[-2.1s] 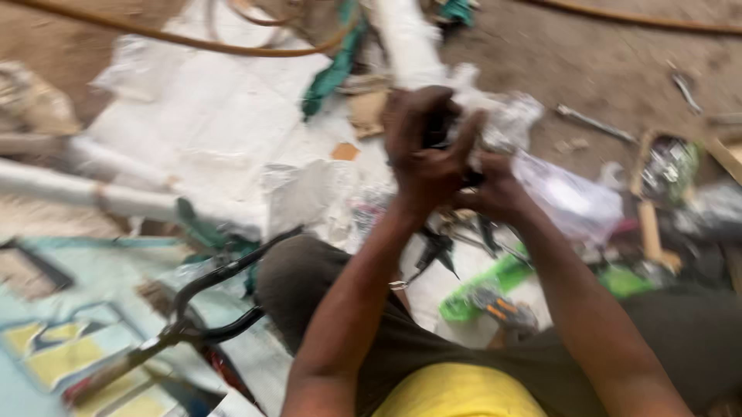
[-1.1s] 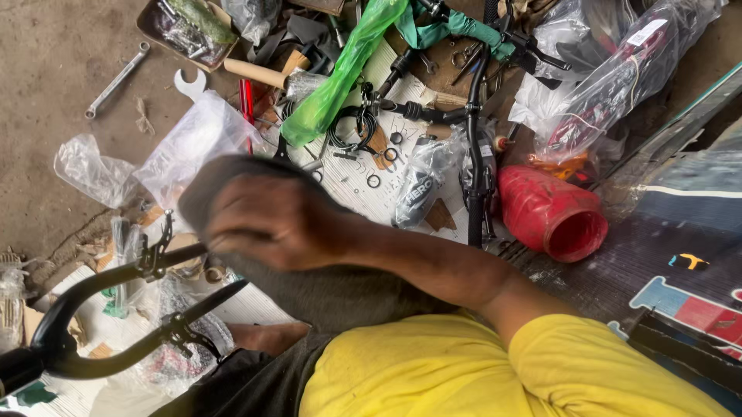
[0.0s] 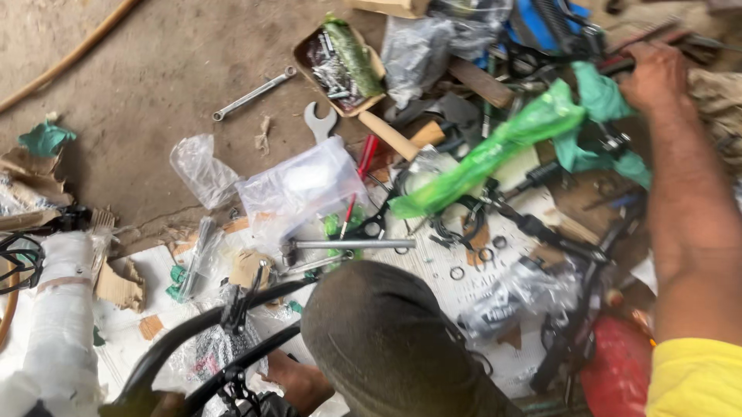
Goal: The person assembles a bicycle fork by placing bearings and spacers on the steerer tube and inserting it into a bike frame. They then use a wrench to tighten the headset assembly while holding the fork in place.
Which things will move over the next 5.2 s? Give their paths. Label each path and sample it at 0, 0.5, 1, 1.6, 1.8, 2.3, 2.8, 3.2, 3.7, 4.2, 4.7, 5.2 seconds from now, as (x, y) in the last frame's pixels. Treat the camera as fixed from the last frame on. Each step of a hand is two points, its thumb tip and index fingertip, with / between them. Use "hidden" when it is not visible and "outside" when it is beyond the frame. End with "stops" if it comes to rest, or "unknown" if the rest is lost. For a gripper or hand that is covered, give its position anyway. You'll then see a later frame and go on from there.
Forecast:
bicycle frame wrapped in white: (60, 336) (58, 347) outside outside outside outside outside outside outside outside outside outside
black bicycle fork: (174, 365) (209, 346) (208, 318) (207, 320) (206, 328) (207, 345) (211, 348) (210, 355) (205, 346) stops
red-handled pliers: hidden hidden hidden (456, 276) (380, 374) (404, 382) outside (351, 378) (185, 285) (115, 322) (94, 320) (100, 308)
left hand: (164, 354)/(159, 352) (187, 362)/(189, 365) (209, 316)/(211, 333) (189, 323)/(185, 325) (192, 328)/(190, 326) (190, 345)/(181, 326) (190, 348)/(186, 328) (185, 349)/(181, 335) (198, 359)/(181, 333) (204, 361)/(199, 337) stops

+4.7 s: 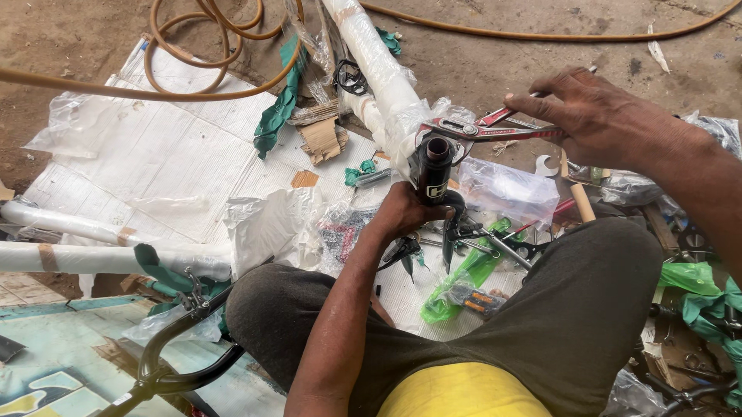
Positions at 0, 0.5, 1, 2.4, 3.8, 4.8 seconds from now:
red-handled pliers: (487, 127) (484, 126) (485, 140) (473, 122) (473, 117) (487, 121)
left hand: (449, 215)/(439, 203) (449, 216)/(440, 202) (451, 213)/(437, 203) (445, 211)/(438, 197) (443, 207)/(436, 195) (459, 199)/(440, 190)
right hand: (540, 139)/(506, 104) (554, 127)/(507, 100) (547, 148)/(527, 125) (525, 128)/(487, 101) (527, 106)/(484, 88) (549, 119)/(496, 95)

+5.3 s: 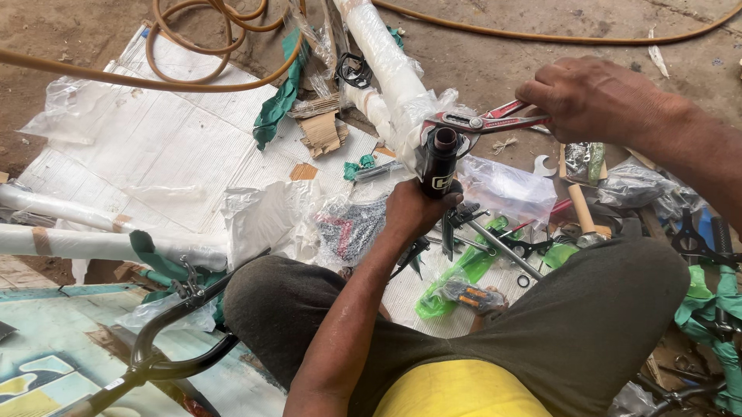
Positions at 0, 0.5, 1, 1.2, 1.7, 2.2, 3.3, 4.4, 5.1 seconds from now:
bicycle frame wrapped in white: (387, 64) (389, 66) (390, 64) (383, 62) (387, 95) (389, 119) (358, 127) (376, 89) (384, 94)
black bicycle fork: (445, 214) (442, 213) (445, 215) (444, 213) (442, 199) (445, 182) (411, 195) (439, 191) (449, 184)
red-handled pliers: (487, 120) (486, 123) (484, 119) (481, 123) (510, 139) (545, 155) (527, 137) stops
black headset ring: hidden hidden hidden hidden hidden hidden (598, 339) (557, 342) hidden
left hand: (458, 198)/(444, 192) (456, 199)/(445, 191) (458, 201)/(443, 193) (456, 198)/(433, 199) (453, 185)/(435, 177) (450, 191)/(438, 176) (378, 151)/(363, 140) (451, 149)/(425, 113) (424, 143)/(403, 107)
right hand: (535, 115)/(525, 98) (536, 122)/(520, 97) (526, 100)/(513, 91) (534, 109)/(531, 110) (504, 167)/(508, 162) (555, 159)/(549, 155) (517, 304)/(509, 300) (541, 339)/(557, 336) (551, 325)/(553, 323)

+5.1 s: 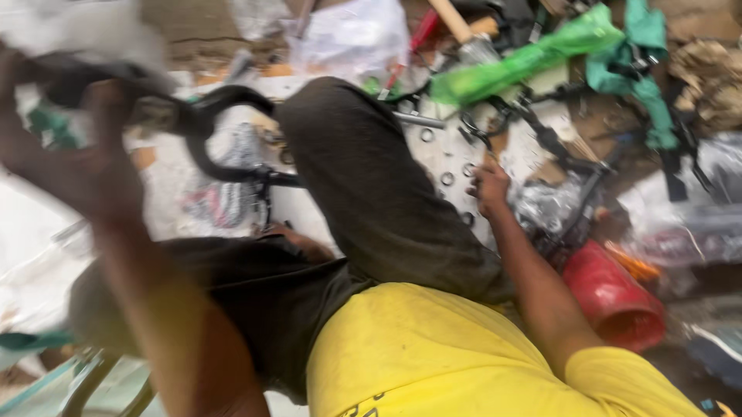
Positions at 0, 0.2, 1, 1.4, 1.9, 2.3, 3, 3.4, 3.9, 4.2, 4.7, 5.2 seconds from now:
bicycle frame wrapped in white: (75, 41) (68, 44) outside outside (38, 6) (19, 6) (1, 9) outside outside outside (3, 7) (8, 6)
black bicycle fork: (203, 127) (200, 127) (214, 139) (214, 139) (225, 166) (229, 157) (217, 152) (221, 145) (207, 158) (214, 156) stops
black headset ring: hidden hidden hidden hidden (36, 137) (39, 129) outside (16, 135) (24, 137) (28, 144) (31, 138) (29, 133)
black headset ring: (470, 170) (464, 168) hidden hidden hidden hidden hidden outside outside outside outside outside
left hand: (113, 102)/(25, 73) (76, 100)/(57, 90) (9, 126)/outside (78, 180)/(86, 163) (68, 193)/(92, 176) (60, 154)/(93, 139) (78, 135)/(4, 115) (89, 145)/(33, 109) (73, 161)/(40, 102) (85, 152)/(45, 102) (42, 158)/(39, 99) (30, 157)/(36, 100)
right hand: (474, 167)/(476, 163) (456, 177)/(469, 166) (487, 146)/(478, 138) (438, 26)/(441, 6) (112, 127)/(80, 101) (139, 110)/(129, 96) (87, 108)/(49, 77) outside/(107, 0) (75, 96)/(99, 101) (65, 95)/(80, 100) (84, 85)/(116, 98) (91, 93)/(116, 99)

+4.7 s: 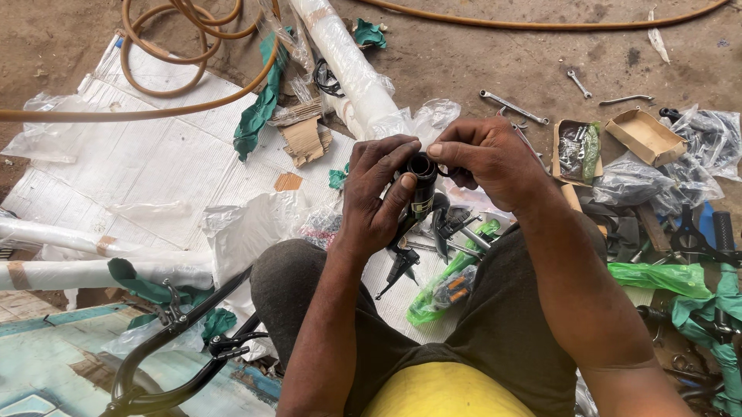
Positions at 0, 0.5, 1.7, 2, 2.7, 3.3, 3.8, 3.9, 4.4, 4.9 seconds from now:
bicycle frame wrapped in white: (350, 70) (351, 70) (354, 72) (354, 73) (356, 72) (356, 71) (356, 72) (357, 70) (363, 69) (366, 71)
black headset ring: (445, 168) (443, 168) (445, 167) (445, 166) (438, 156) (432, 146) (428, 155) stops
left hand: (412, 176)/(417, 145) (401, 171)/(411, 144) (427, 184)/(411, 145) (429, 185)/(411, 147) (422, 177)/(419, 151) (411, 174)/(408, 141) (420, 173)/(415, 143) (419, 172)/(415, 144) (410, 158)/(415, 143) (409, 153)/(416, 140)
right hand: (435, 148)/(433, 159) (429, 152)/(431, 159) (435, 149)/(434, 158) (435, 149)/(435, 155) (431, 145)/(430, 153) (449, 140)/(438, 126) (441, 145)/(432, 140) (446, 147)/(433, 141) (441, 159)/(432, 141) (444, 149)/(437, 144)

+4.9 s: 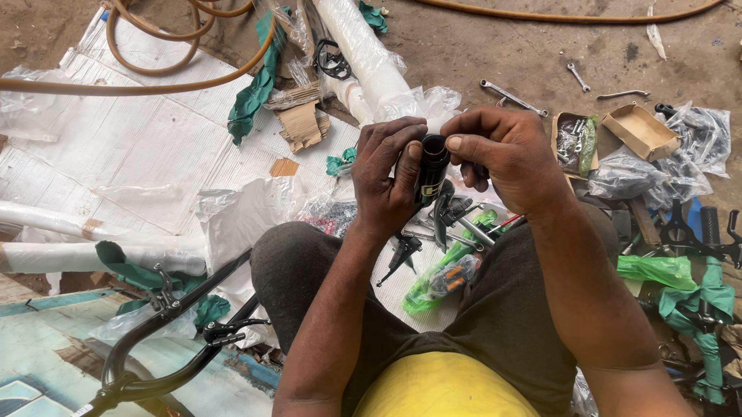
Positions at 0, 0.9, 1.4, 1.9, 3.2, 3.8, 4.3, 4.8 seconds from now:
bicycle frame wrapped in white: (366, 56) (375, 62) (384, 66) (378, 73) (369, 52) (354, 23) stops
black bicycle fork: (439, 202) (443, 201) (445, 198) (442, 209) (445, 216) (451, 227) stops
black headset ring: (435, 145) (439, 142) (501, 94) (453, 134) (435, 155) stops
left hand: (417, 144)/(424, 131) (437, 159)/(428, 126) (445, 160)/(437, 123) (459, 171)/(429, 104) (459, 168)/(419, 96) (451, 173)/(420, 103) (452, 173)/(422, 105) (457, 177)/(421, 104)
right hand: (453, 141)/(445, 135) (448, 126)/(451, 134) (503, 95)/(497, 78) (462, 129)/(450, 119) (412, 167)/(424, 132) (428, 163)/(428, 142) (439, 163)/(427, 138) (419, 170)/(435, 146)

